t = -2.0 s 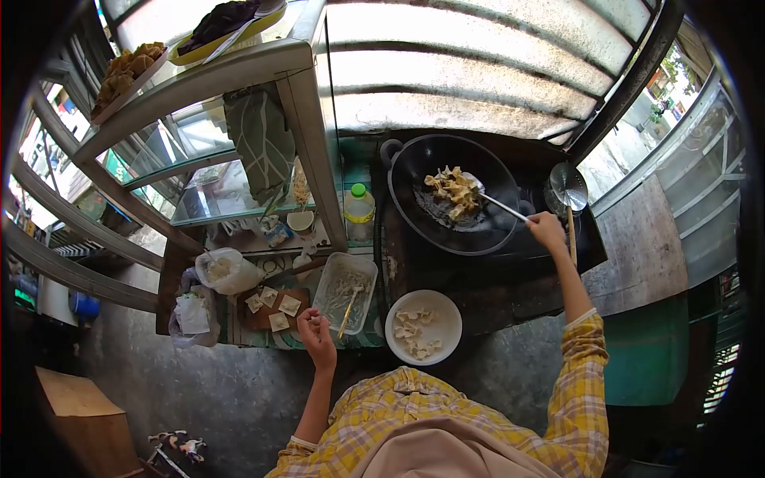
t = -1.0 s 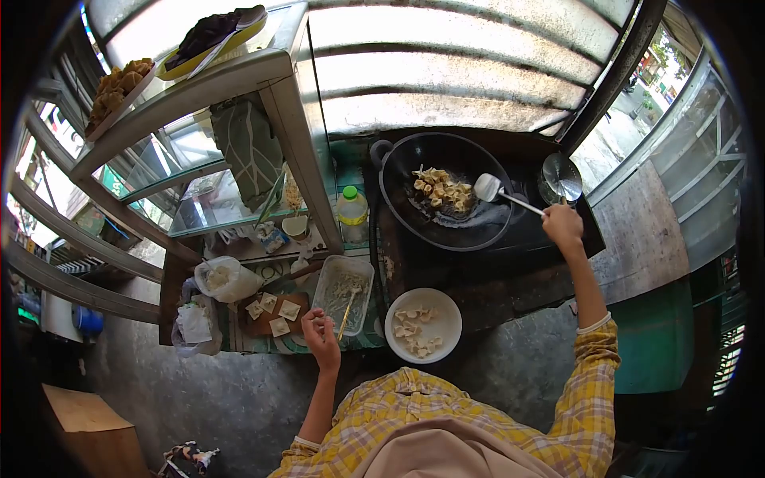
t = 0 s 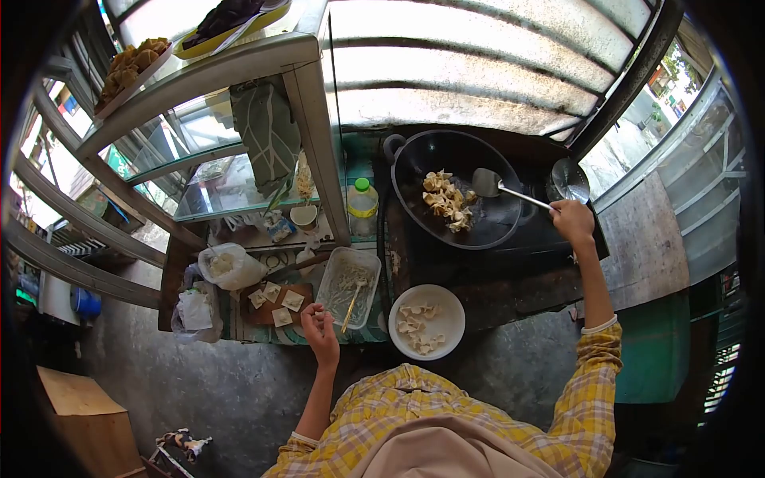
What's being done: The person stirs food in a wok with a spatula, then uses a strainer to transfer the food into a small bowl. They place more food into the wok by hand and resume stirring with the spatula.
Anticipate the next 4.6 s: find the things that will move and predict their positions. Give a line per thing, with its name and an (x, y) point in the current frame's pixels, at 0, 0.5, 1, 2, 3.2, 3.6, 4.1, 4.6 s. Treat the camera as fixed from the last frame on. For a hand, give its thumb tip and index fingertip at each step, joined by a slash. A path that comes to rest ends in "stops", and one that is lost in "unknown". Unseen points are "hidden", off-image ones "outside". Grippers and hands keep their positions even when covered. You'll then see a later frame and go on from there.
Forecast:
metal spatula: (507, 190) (471, 199) (485, 203) (499, 192) (504, 195) (498, 199) (480, 207) (486, 193)
batch of golden fried dumplings: (447, 198) (428, 187) (443, 195) (446, 187) (445, 190) (445, 190) (439, 192) (447, 188)
right hand: (552, 212)/(553, 208) (516, 220)/(517, 215) (529, 225)/(528, 220) (537, 217)/(539, 212) (546, 225)/(548, 221) (543, 230)/(544, 226) (527, 233)/(528, 228) (534, 221)/(535, 214)

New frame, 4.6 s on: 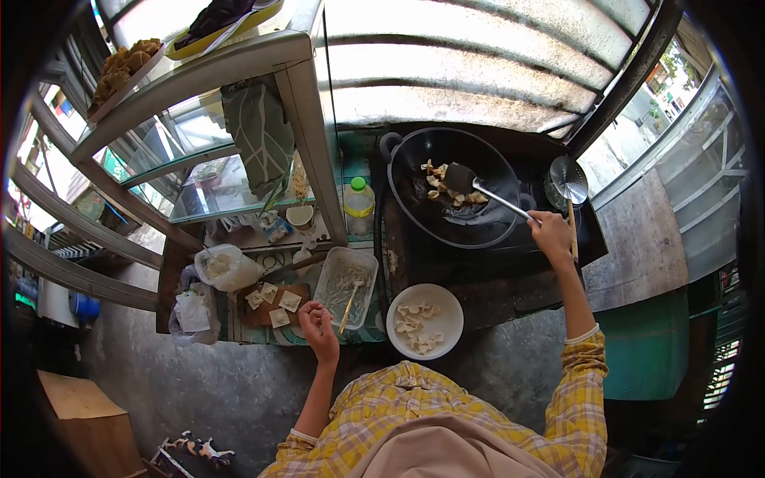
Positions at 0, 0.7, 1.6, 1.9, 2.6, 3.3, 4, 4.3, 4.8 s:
metal spatula: (484, 191) (490, 186) (470, 199) (499, 180) (505, 210) (509, 190) (507, 203) (469, 206) (489, 197)
right hand: (532, 220)/(534, 212) (543, 212)/(544, 206) (525, 227)/(525, 219) (541, 210)/(544, 203) (556, 226)/(557, 221) (546, 212)/(549, 208) (550, 219)/(552, 215) (511, 225)/(511, 221) (529, 223)/(530, 219)

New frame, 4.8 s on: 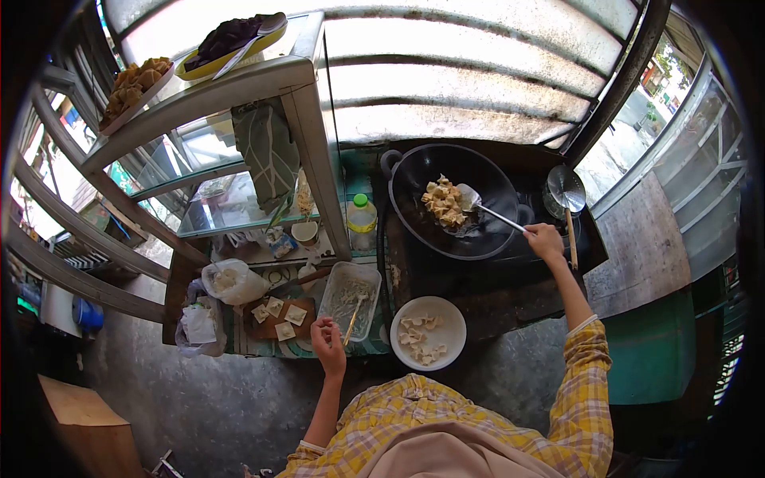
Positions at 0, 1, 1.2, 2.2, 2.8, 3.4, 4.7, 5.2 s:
metal spatula: (486, 209) (475, 198) (506, 202) (466, 212) (470, 212) (470, 221) (489, 212) (481, 197)
right hand: (526, 233)/(527, 228) (526, 222)/(527, 217) (544, 223)/(545, 218) (510, 231)/(512, 225) (513, 231)/(514, 226) (512, 241)/(513, 236) (529, 237)/(531, 233) (531, 225)/(534, 218)

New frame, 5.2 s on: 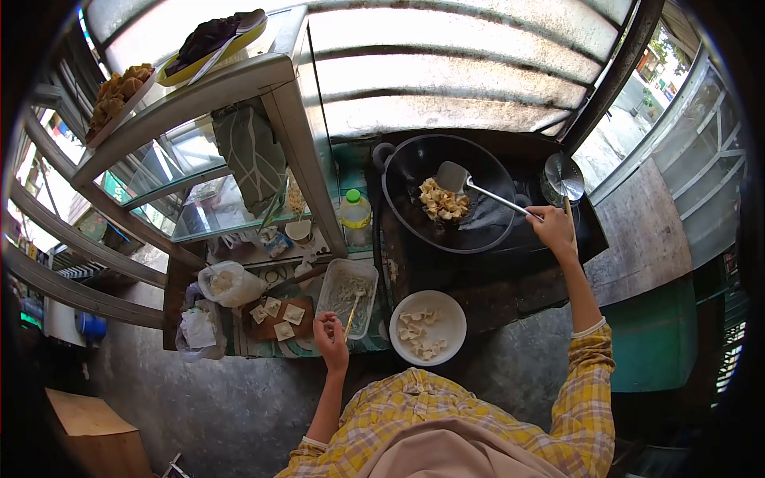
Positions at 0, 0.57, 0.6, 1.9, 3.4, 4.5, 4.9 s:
metal spatula: (477, 189) (480, 192) (484, 191) (509, 184) (466, 208) (485, 202) (487, 189)
batch of golden fried dumplings: (442, 201) (439, 201) (439, 201) (453, 188) (433, 195) (441, 192) (430, 196)
right hand: (529, 217)/(532, 209) (530, 222)/(532, 216) (532, 220)/(535, 214) (549, 213)/(551, 207) (509, 226)/(511, 221) (524, 219)/(528, 214) (534, 210)/(538, 203)

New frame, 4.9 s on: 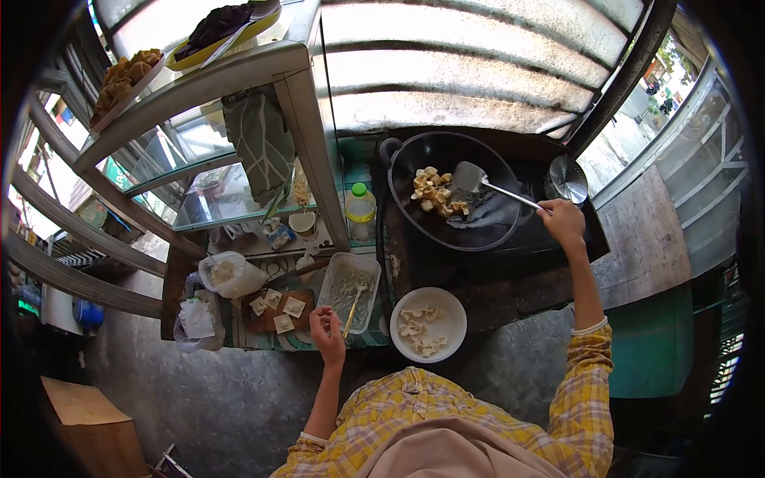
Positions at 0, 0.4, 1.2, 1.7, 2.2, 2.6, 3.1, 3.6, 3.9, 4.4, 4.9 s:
metal spatula: (494, 188) (471, 207) (477, 185) (467, 198) (477, 210) (507, 195) (474, 203) (486, 196) (531, 180) (506, 198) (525, 196)
metal strainer with wooden handle: (569, 192) (569, 192) (569, 192) (569, 192) (569, 192) (569, 192) (569, 192) (569, 192) (569, 192) (572, 202) (522, 266)
batch of golden fried dumplings: (436, 192) (438, 189) (432, 194) (436, 198) (443, 198) (441, 195) (433, 193) (454, 193) (484, 199) (481, 202) (469, 199)
left hand: (332, 315)/(330, 311) (331, 316)/(329, 312) (337, 312)/(335, 307) (334, 313)/(332, 308) (330, 316)/(328, 311) (331, 314)/(329, 310) (345, 311)/(343, 307) (510, 312)/(509, 304) (572, 240)/(569, 250) (573, 261)/(570, 267) (506, 370)/(506, 365)
right hand: (540, 211)/(543, 203) (512, 226)/(515, 220) (526, 214)/(528, 207) (515, 221)/(517, 214) (522, 231)/(524, 224) (552, 218)/(554, 212) (522, 229)/(525, 221) (527, 216)/(525, 208) (574, 197)/(570, 190) (538, 196)/(534, 195) (565, 186)/(560, 183)

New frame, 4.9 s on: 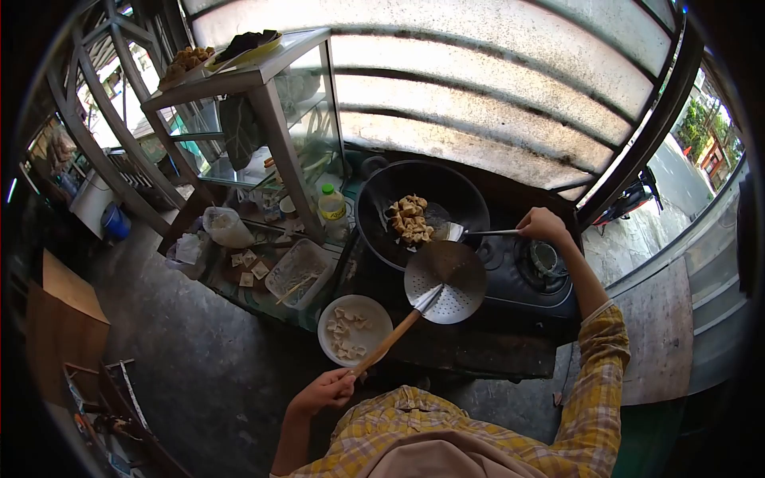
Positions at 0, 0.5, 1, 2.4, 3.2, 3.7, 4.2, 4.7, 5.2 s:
metal spatula: (473, 233) (455, 212) (442, 199) (461, 223) (431, 206) (454, 217) (441, 246) (458, 220) (465, 221)
metal strainer with wooden handle: (433, 295) (339, 217) (336, 202) (337, 203) (338, 205) (340, 209) stops
batch of golden fried dumplings: (410, 219) (400, 210) (400, 206) (408, 217) (418, 222) (412, 221) (409, 224) (409, 218) (404, 220)
left hand: (354, 377)/(363, 377) (301, 311)/(312, 308) (293, 295)/(304, 292) (301, 294)/(311, 291) (302, 297)/(312, 295) unknown
right hand: (524, 233)/(521, 229) (502, 230)/(502, 225) (486, 222)/(486, 215) (506, 239)/(508, 233) (476, 227)/(475, 223) (498, 240)/(498, 233) (489, 258)/(489, 253) (504, 240)/(504, 233) (516, 237)/(516, 230)

